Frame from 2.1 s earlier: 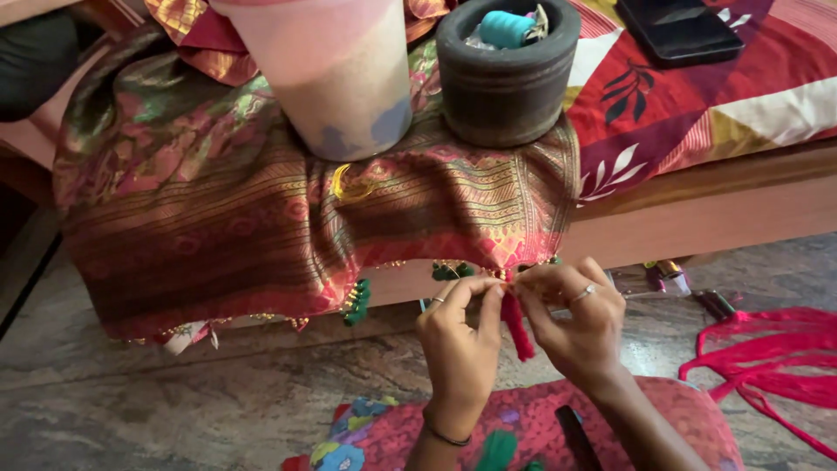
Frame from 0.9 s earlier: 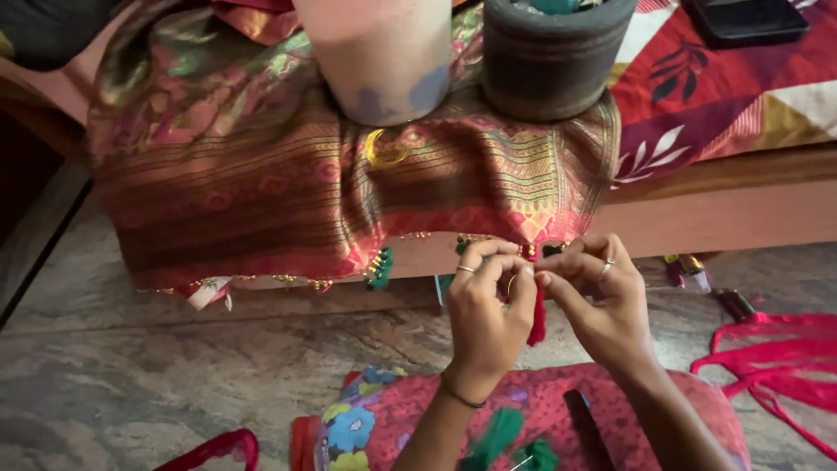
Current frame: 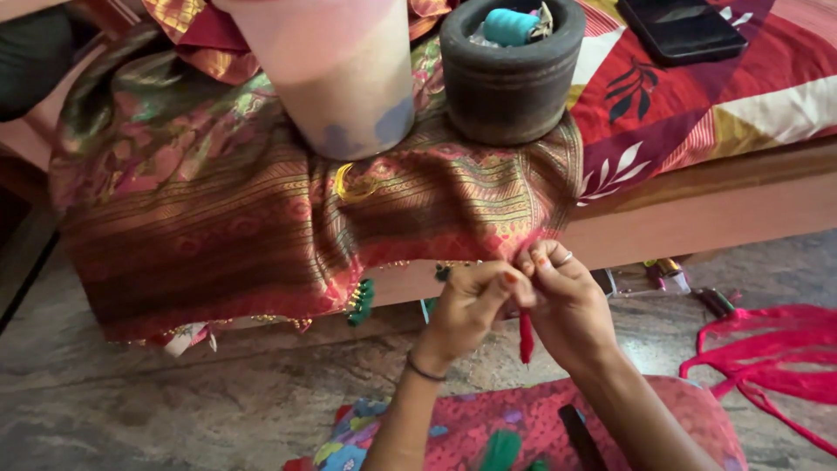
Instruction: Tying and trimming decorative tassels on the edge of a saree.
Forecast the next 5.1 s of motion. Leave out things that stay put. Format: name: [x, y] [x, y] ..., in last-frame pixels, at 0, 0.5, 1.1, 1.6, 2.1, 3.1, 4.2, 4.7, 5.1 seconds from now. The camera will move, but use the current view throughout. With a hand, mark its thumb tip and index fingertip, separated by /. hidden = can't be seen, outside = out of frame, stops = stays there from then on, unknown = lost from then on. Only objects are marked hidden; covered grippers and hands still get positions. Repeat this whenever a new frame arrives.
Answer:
red tassel thread bundle: [526, 330] [508, 314] [506, 299] [511, 305] [507, 294] [511, 280] [504, 329] [503, 332] [508, 321]
large black-handled scissors: hidden hidden hidden hidden [653, 441] [588, 374] [640, 321] [630, 311] [641, 313]
left hand: [513, 276]/[527, 297] [471, 258]/[493, 266] [491, 276]/[486, 282] [481, 269]/[484, 265] [467, 269]/[471, 269] [478, 269]/[478, 269] [500, 287]/[514, 291] stops
right hand: [544, 259]/[539, 261] [532, 289]/[525, 284] outside outside outside [623, 416]/[636, 440] [679, 395]/[716, 369] [655, 372]/[685, 340] [669, 385]/[705, 351]

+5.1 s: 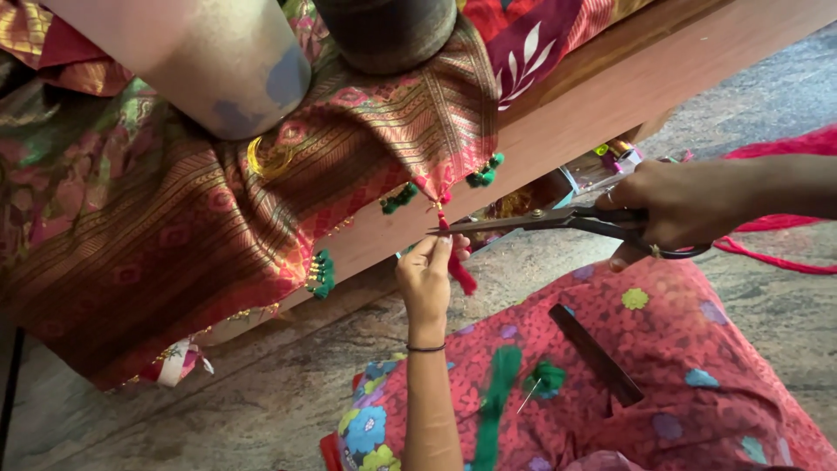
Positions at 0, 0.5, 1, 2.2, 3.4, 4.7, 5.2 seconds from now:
red tassel thread bundle: [459, 268] [472, 280] [477, 274] [578, 274] [495, 286] [433, 243] [443, 255]
large black-handled scissors: [569, 218] [616, 240] hidden hidden hidden hidden hidden
left hand: [444, 237]/[461, 240] [445, 237]/[458, 237] [458, 249]/[480, 250] [417, 222]/[416, 220] [423, 237]/[427, 234] [424, 241]/[422, 243] [420, 240]/[417, 237]
right hand: [608, 276]/[635, 233] [672, 288]/[677, 268] [591, 376]/[555, 302] [620, 336]/[603, 302] [502, 269]/[493, 262] [434, 231]/[430, 228] [431, 230]/[427, 231]

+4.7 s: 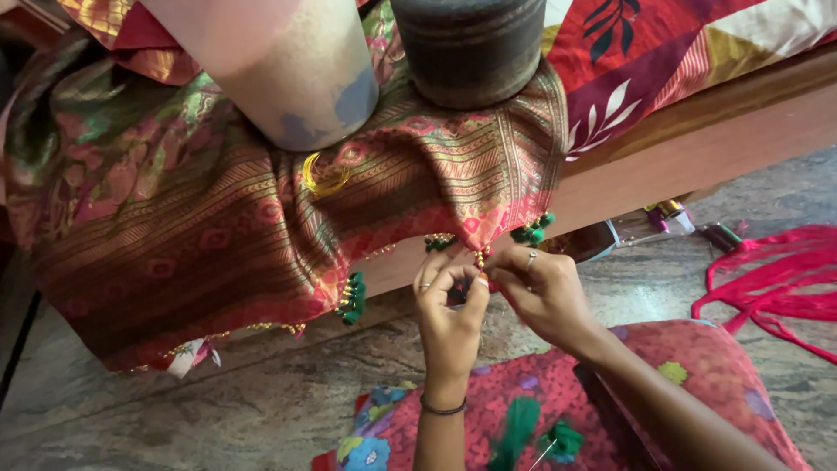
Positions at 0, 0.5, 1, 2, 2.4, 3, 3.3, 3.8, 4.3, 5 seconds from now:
red tassel thread bundle: [493, 285] [503, 301] hidden hidden [499, 334] [511, 315] [539, 327] [523, 333] [509, 345] [520, 343]
left hand: [483, 281]/[480, 282] [480, 280]/[476, 276] [477, 279]/[472, 275] [478, 280]/[471, 278] [487, 282]/[478, 281] [510, 295]/[509, 271] [503, 274]/[516, 257] [494, 262]/[511, 260] [490, 263]/[507, 257] [493, 276]/[500, 251]
right hand: [496, 272]/[492, 267] [493, 270]/[488, 270] [492, 273]/[487, 270] [489, 269]/[487, 265] [492, 273]/[494, 259] [512, 283]/[511, 274] [516, 251]/[513, 246] [508, 255]/[504, 247] [498, 262]/[492, 261] [491, 250]/[467, 242]

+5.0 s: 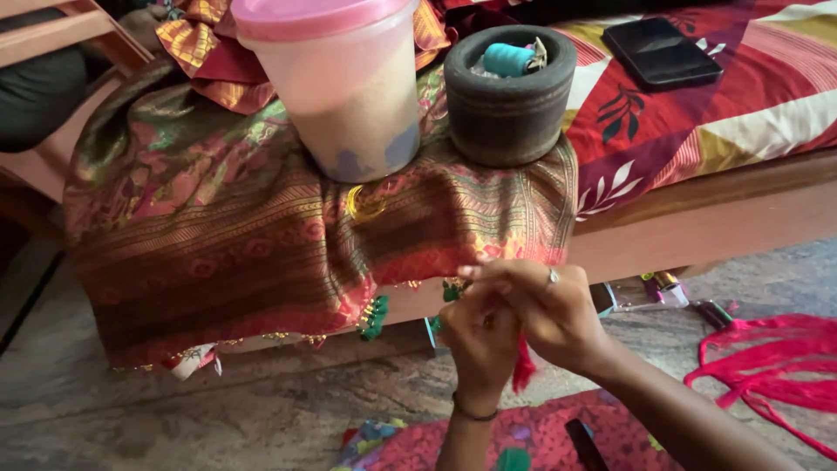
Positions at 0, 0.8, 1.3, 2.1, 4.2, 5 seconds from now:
red tassel thread bundle: [522, 360] [511, 326] [501, 313] [498, 318] [522, 396] [508, 322]
left hand: [502, 301]/[511, 280] [481, 281]/[497, 280] [482, 284]/[502, 290] [482, 292]/[502, 296] [499, 309]/[488, 315] [494, 319]/[483, 332]
right hand: [506, 276]/[486, 267] [498, 257]/[486, 252] [487, 213]/[479, 212] [487, 196]/[481, 198] outside [498, 301]/[487, 310]

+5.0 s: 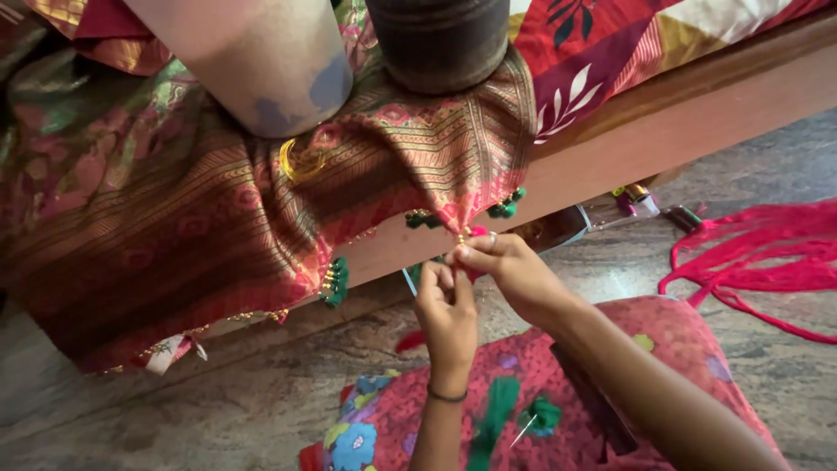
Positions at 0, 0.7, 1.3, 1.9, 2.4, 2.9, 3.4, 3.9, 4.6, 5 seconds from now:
red tassel thread bundle: [476, 272] [482, 272] [502, 288] [499, 309] [488, 318] [475, 276] [472, 298] [487, 292] stops
dark brown comb: [592, 399] [592, 399] [592, 399] [592, 399] [592, 399] [592, 399] [588, 400] [543, 279] [534, 268] [554, 259]
left hand: [462, 271]/[452, 287] [468, 254]/[462, 254] [462, 248]/[489, 247] [479, 248]/[491, 242] [467, 269]/[485, 274] [467, 250]/[483, 241] [454, 253]/[472, 249] stops
right hand: [462, 253]/[452, 263] [478, 268]/[464, 273] [503, 281]/[482, 303] [497, 317]/[506, 352] [466, 252]/[456, 259] [476, 268]/[462, 274] [583, 387]/[581, 375] [555, 272]/[517, 256] [556, 269]/[520, 267] [543, 269]/[513, 264]

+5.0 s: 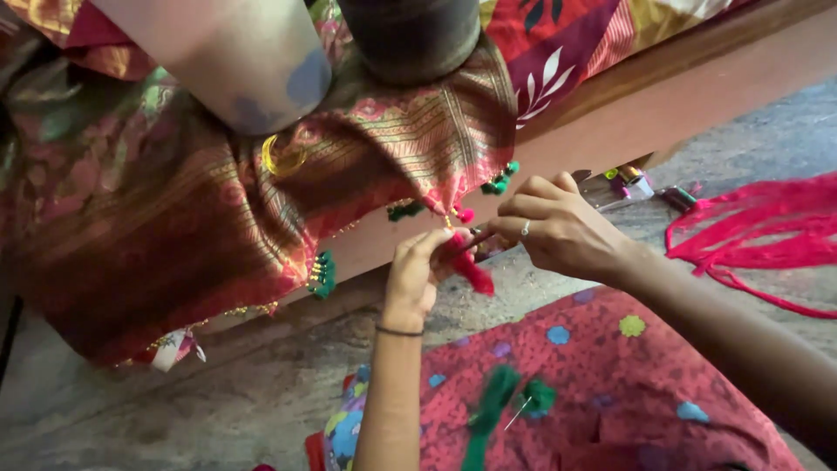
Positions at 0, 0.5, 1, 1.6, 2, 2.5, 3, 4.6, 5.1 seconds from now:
red tassel thread bundle: [471, 268] [470, 265] [471, 260] [460, 253] [475, 278] [469, 253] [486, 281] [460, 285] [466, 257]
dark brown comb: [523, 228] [544, 243] [526, 244] [585, 337] stops
left hand: [443, 230]/[461, 232] [455, 230]/[466, 224] [449, 228]/[465, 225] [458, 241]/[469, 245] [455, 248]/[451, 239] [468, 247]/[473, 242] [467, 231]/[482, 228] [450, 229]/[442, 217] [454, 222]/[460, 220]
right hand: [521, 241]/[492, 238] [524, 232]/[513, 229] [516, 241]/[495, 241] [521, 269]/[523, 266] [465, 230]/[454, 242] [474, 223]/[457, 233] [477, 241]/[461, 244] [400, 295]/[402, 289] unknown

